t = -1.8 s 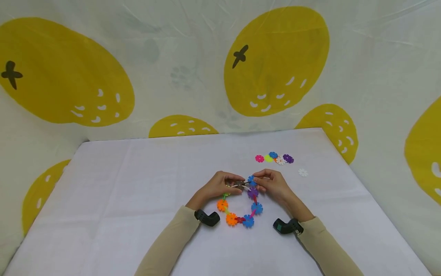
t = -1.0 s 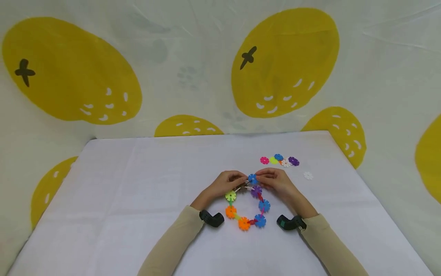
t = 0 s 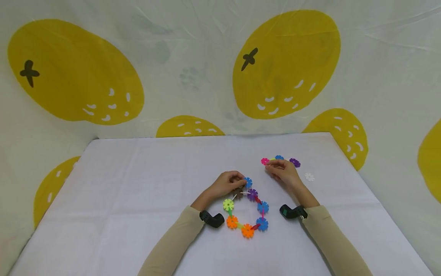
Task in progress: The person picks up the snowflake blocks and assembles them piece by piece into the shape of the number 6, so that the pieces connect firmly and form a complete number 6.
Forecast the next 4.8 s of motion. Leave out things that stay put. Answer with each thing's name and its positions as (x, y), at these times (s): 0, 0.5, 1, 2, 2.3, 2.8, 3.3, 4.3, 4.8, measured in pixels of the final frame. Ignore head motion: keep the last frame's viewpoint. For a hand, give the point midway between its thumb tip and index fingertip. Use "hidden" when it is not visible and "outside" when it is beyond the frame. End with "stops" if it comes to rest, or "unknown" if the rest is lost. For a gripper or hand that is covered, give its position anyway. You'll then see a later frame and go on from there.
pink snowflake block: (265, 161) (265, 161) (265, 164) (259, 174) (255, 178) (253, 180) (251, 181) (250, 178) (249, 178)
right hand: (272, 166) (271, 161) (271, 164) (265, 174) (262, 179) (260, 182) (259, 183) (257, 177) (269, 168)

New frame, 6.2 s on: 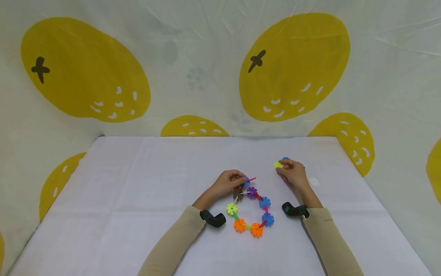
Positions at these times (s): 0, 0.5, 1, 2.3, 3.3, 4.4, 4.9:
pink snowflake block: (252, 179) (252, 179) (251, 179) (251, 178) (244, 186) stops
yellow-green snowflake block: (278, 165) (274, 170) (267, 174) (257, 178) (250, 183) stops
right hand: (284, 166) (281, 168) (275, 171) (263, 176) (257, 179) (294, 166) (302, 165)

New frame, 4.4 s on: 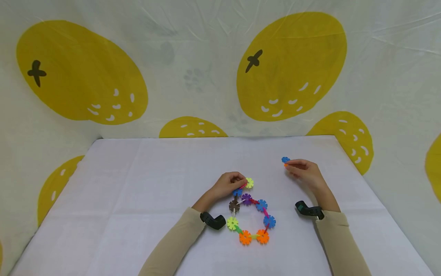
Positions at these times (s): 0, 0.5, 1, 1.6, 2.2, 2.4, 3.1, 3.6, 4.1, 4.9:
purple snowflake block: (298, 165) (298, 165) (297, 164) (295, 167) (286, 171) (281, 171) (261, 177) (254, 182) stops
right hand: (292, 166) (300, 164) (303, 164) (302, 164) (293, 166) (289, 168) (269, 178) (262, 183) stops

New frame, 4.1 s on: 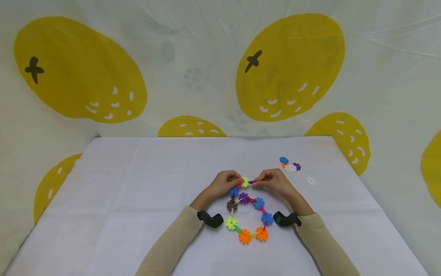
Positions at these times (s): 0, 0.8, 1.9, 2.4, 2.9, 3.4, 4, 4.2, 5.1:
white snowflake block: (293, 167) (293, 167) (293, 167) (293, 167) (292, 167) (287, 169) (272, 173) (265, 175) (256, 179)
right hand: (259, 184) (258, 181) (287, 168) (296, 165) (297, 167) (295, 165) (278, 170) (272, 171) (260, 176)

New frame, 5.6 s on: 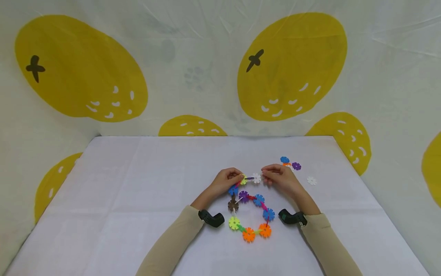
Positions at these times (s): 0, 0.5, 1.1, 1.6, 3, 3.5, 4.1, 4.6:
white snowflake block: (289, 167) (289, 167) (289, 167) (289, 168) (264, 178) (263, 178) (261, 178) (258, 174)
right hand: (268, 172) (278, 170) (292, 169) (295, 168) (273, 176) (270, 179) (267, 179) (275, 174)

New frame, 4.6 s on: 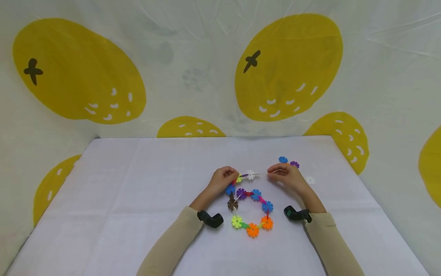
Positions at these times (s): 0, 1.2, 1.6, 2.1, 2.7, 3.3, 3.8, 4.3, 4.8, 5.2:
pink snowflake block: (234, 183) (226, 193) stops
yellow-green snowflake block: (238, 179) (229, 187) (228, 187) (229, 187) (228, 187) (229, 187) (229, 187) (229, 187) (228, 187) hidden
white snowflake block: (250, 175) (242, 181) stops
white snowflake block: (256, 174) (246, 178) stops
orange snowflake block: (285, 165) (285, 165) (286, 165) (282, 166) (280, 173) (263, 176) (256, 178) stops
right hand: (274, 174) (293, 170) (292, 167) (288, 167) (286, 169) (270, 172) (262, 174) stops

